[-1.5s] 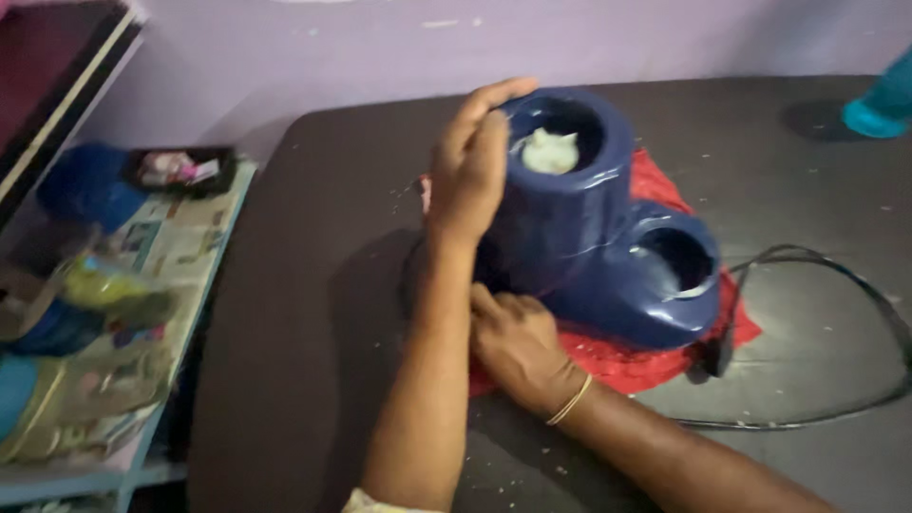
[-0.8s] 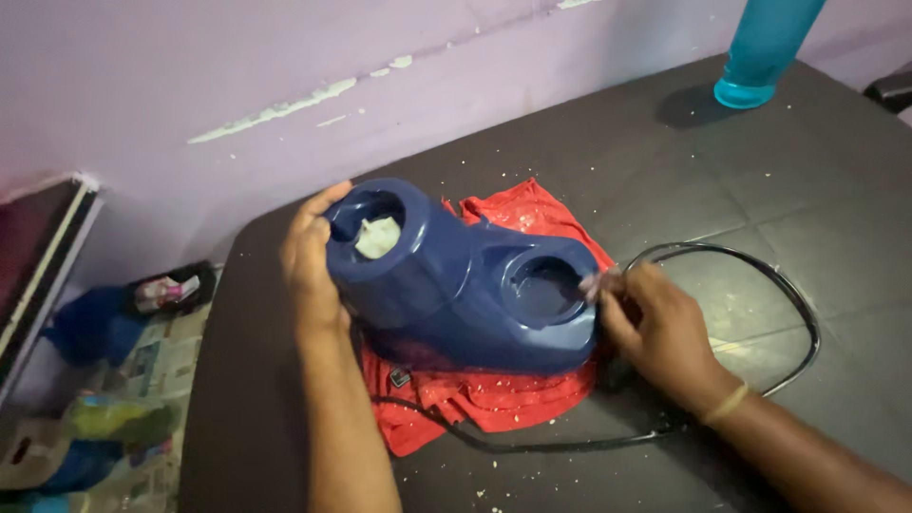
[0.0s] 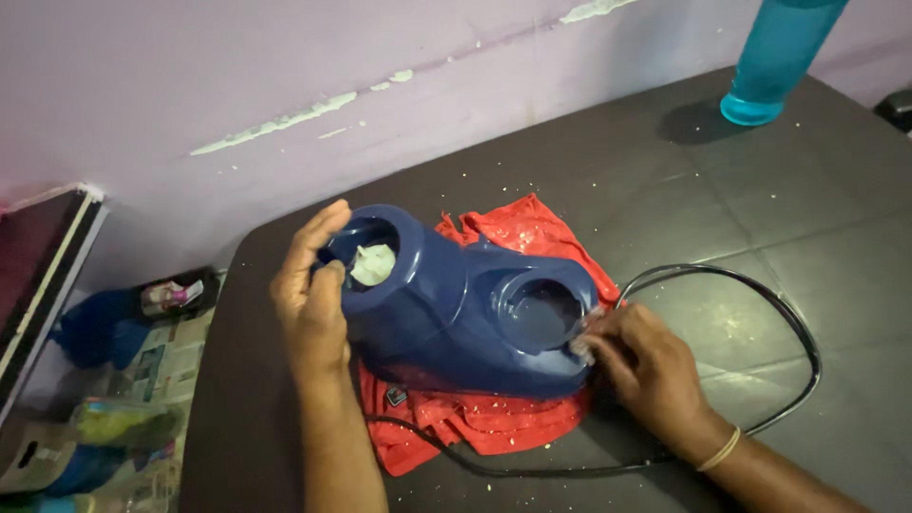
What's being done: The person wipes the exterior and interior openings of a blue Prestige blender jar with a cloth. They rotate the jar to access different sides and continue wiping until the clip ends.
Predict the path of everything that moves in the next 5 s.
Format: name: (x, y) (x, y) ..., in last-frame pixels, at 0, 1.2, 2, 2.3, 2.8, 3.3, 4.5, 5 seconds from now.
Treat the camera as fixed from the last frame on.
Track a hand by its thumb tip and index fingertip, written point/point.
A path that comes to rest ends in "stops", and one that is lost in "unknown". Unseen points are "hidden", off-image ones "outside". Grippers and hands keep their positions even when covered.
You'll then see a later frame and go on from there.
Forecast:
blue blender base: (449, 313) (439, 318) (433, 317) (426, 320) (424, 323) (406, 330) (415, 339) (424, 326)
small pinkish-brown wiping cloth: (587, 342) (490, 295) (485, 345) (456, 309) (468, 274) (340, 267) (354, 253) (501, 318)
left hand: (335, 270)/(345, 212) (328, 276)/(346, 238) (327, 274)/(346, 236) (322, 275)/(340, 238) (323, 255)/(313, 208) (261, 252)/(235, 207) (322, 269)/(267, 204) (324, 258)/(329, 215)
right hand: (593, 338)/(600, 327) (498, 304)/(500, 290) (500, 324)/(497, 318) (473, 300)/(475, 287) (463, 259)/(446, 233) (336, 240)/(314, 196) (361, 223)/(345, 219) (510, 319)/(496, 308)

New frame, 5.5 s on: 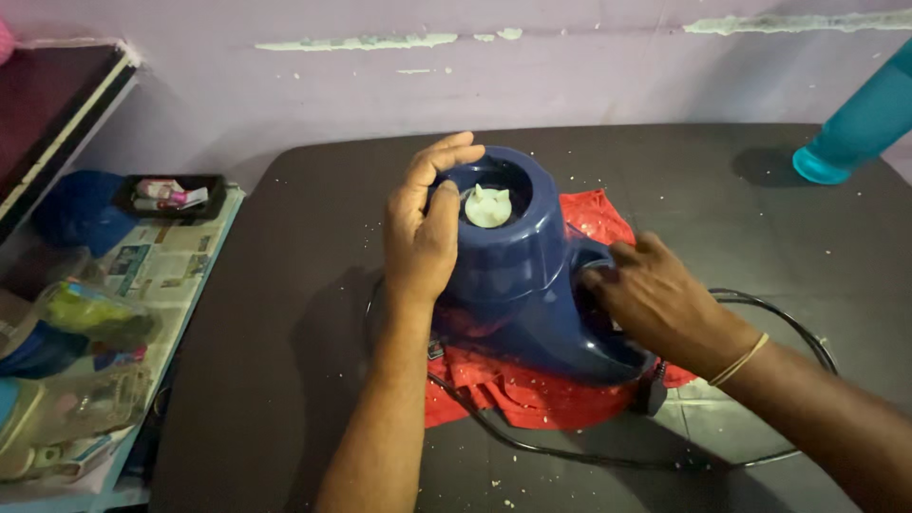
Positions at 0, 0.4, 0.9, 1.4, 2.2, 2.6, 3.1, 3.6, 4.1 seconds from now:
small pinkish-brown wiping cloth: (598, 292) (699, 283) (590, 305) (647, 349) (594, 312) (771, 167) (648, 354) (610, 342) (632, 346)
left hand: (446, 187)/(474, 156) (456, 184)/(483, 150) (460, 183)/(488, 152) (456, 181)/(487, 150) (459, 184)/(489, 154) stops
right hand: (624, 312)/(593, 273) (660, 281)/(625, 257) (607, 311)/(607, 302) (655, 362)/(643, 353) (618, 327)/(604, 318) (706, 257)/(703, 245) (644, 333)/(622, 323) (656, 350)/(605, 332) (642, 340)/(631, 323)

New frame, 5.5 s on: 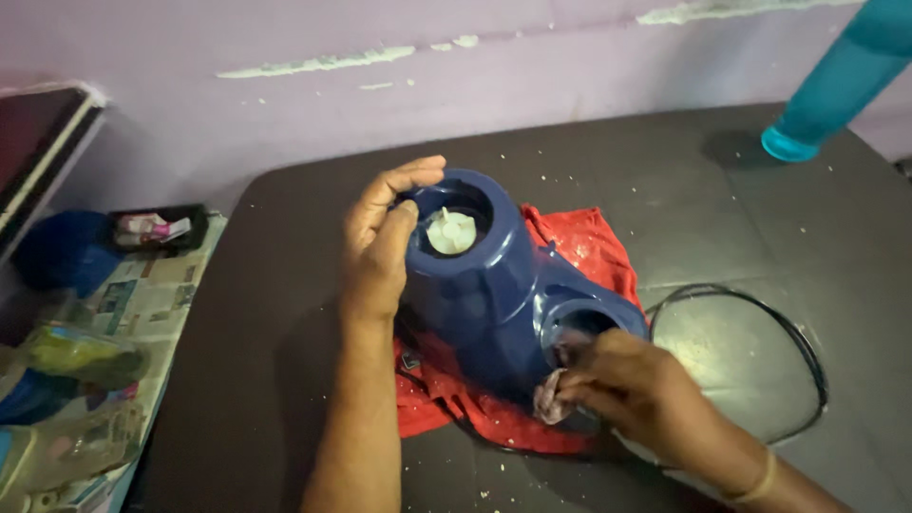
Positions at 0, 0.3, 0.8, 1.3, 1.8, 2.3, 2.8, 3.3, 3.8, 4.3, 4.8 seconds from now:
blue blender base: (506, 302) (496, 306) (499, 303) (501, 299) (491, 308) (482, 309) (501, 303) (500, 303) (495, 306) (480, 312) (488, 309)
small pinkish-brown wiping cloth: (556, 388) (555, 316) (555, 359) (622, 302) (573, 313) (591, 361) (554, 354) (548, 352) (612, 285) (589, 366) (550, 334)
right hand: (570, 393)/(565, 381) (572, 314)/(569, 294) (559, 362)/(550, 338) (636, 306)/(642, 303) (582, 334)/(579, 336) (575, 332)/(565, 334) (575, 360)/(560, 333) (555, 379)/(555, 356) (626, 279)/(631, 267) (616, 311)/(594, 315) (579, 359)/(571, 337)

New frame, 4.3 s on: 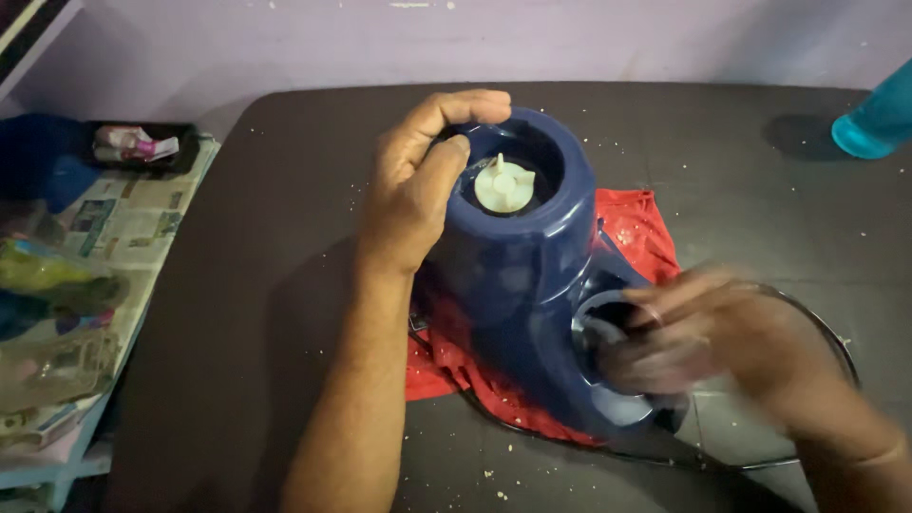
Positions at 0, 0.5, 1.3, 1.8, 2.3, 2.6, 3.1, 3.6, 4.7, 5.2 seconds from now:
blue blender base: (536, 285) (544, 283) (548, 283) (554, 278) (544, 275) stops
small pinkish-brown wiping cloth: (656, 362) (602, 318) (612, 341) (649, 270) (628, 284) (626, 295) (659, 275) (645, 302) (681, 321) (619, 364)
right hand: (702, 304)/(668, 304) (631, 349)/(628, 324) (630, 331)/(641, 343) (655, 344)/(652, 312) (612, 381)/(606, 326) (616, 410)/(590, 328) (571, 430)/(621, 286) (599, 467)/(613, 280) (595, 468)/(598, 301) (609, 410)/(616, 307)

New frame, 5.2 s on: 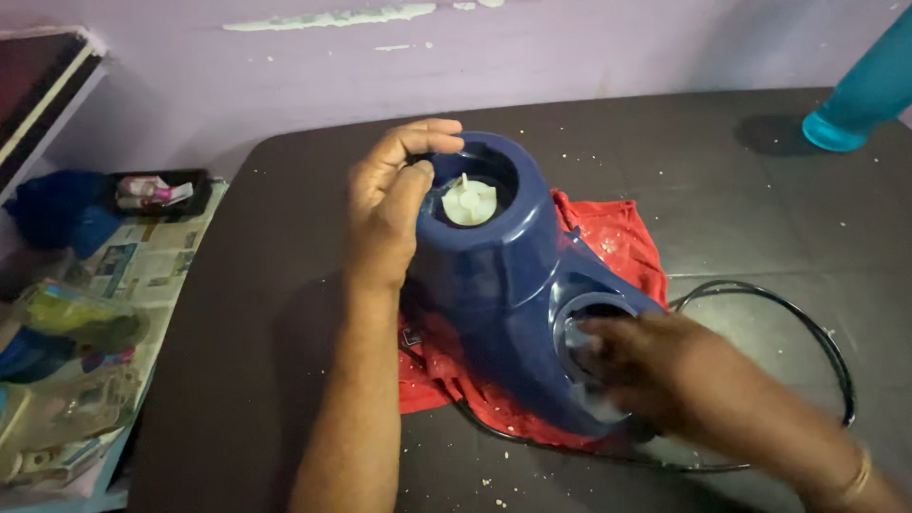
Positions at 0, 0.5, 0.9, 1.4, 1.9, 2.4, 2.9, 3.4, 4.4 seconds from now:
small pinkish-brown wiping cloth: (598, 368) (595, 292) (606, 399) (589, 311) (582, 317) (647, 273) (576, 321) (639, 236) (688, 248)
right hand: (592, 412)/(593, 313) (606, 346)/(608, 309) (630, 394)/(626, 385) (590, 373)/(583, 355) (583, 376)/(576, 347) (675, 312)/(670, 292) (613, 357)/(601, 334) (673, 302)/(660, 265) (740, 212)/(725, 204)

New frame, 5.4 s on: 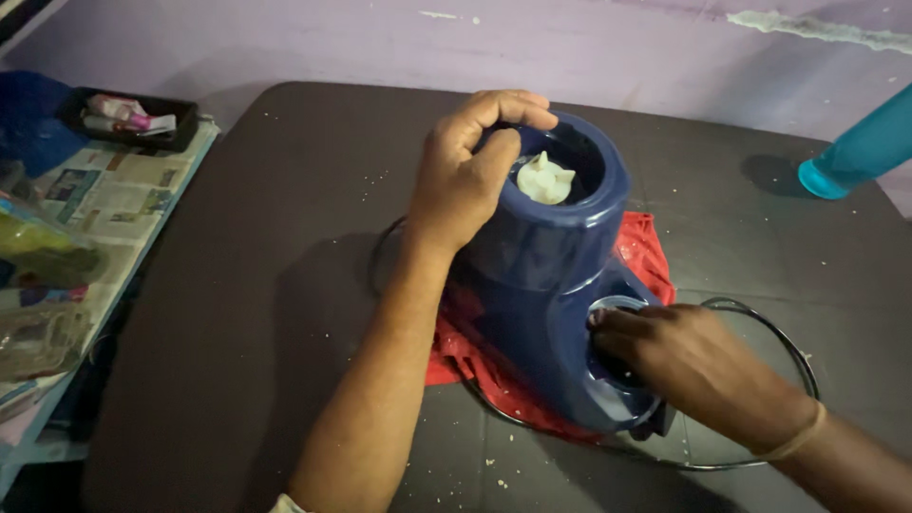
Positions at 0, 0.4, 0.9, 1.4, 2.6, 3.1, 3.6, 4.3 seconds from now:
blue blender base: (559, 278) (568, 277) (560, 276) (566, 279) (576, 283) stops
small pinkish-brown wiping cloth: (601, 322) (632, 361) (597, 395) (725, 378) (608, 331) (625, 331) (603, 343) (588, 482)
right hand: (617, 354)/(595, 341) (645, 378)/(621, 373) (617, 363)/(611, 308) (712, 343)/(718, 321) (616, 364)/(618, 333) (650, 340)/(639, 325) (629, 351)/(617, 329) (597, 460)/(587, 439)

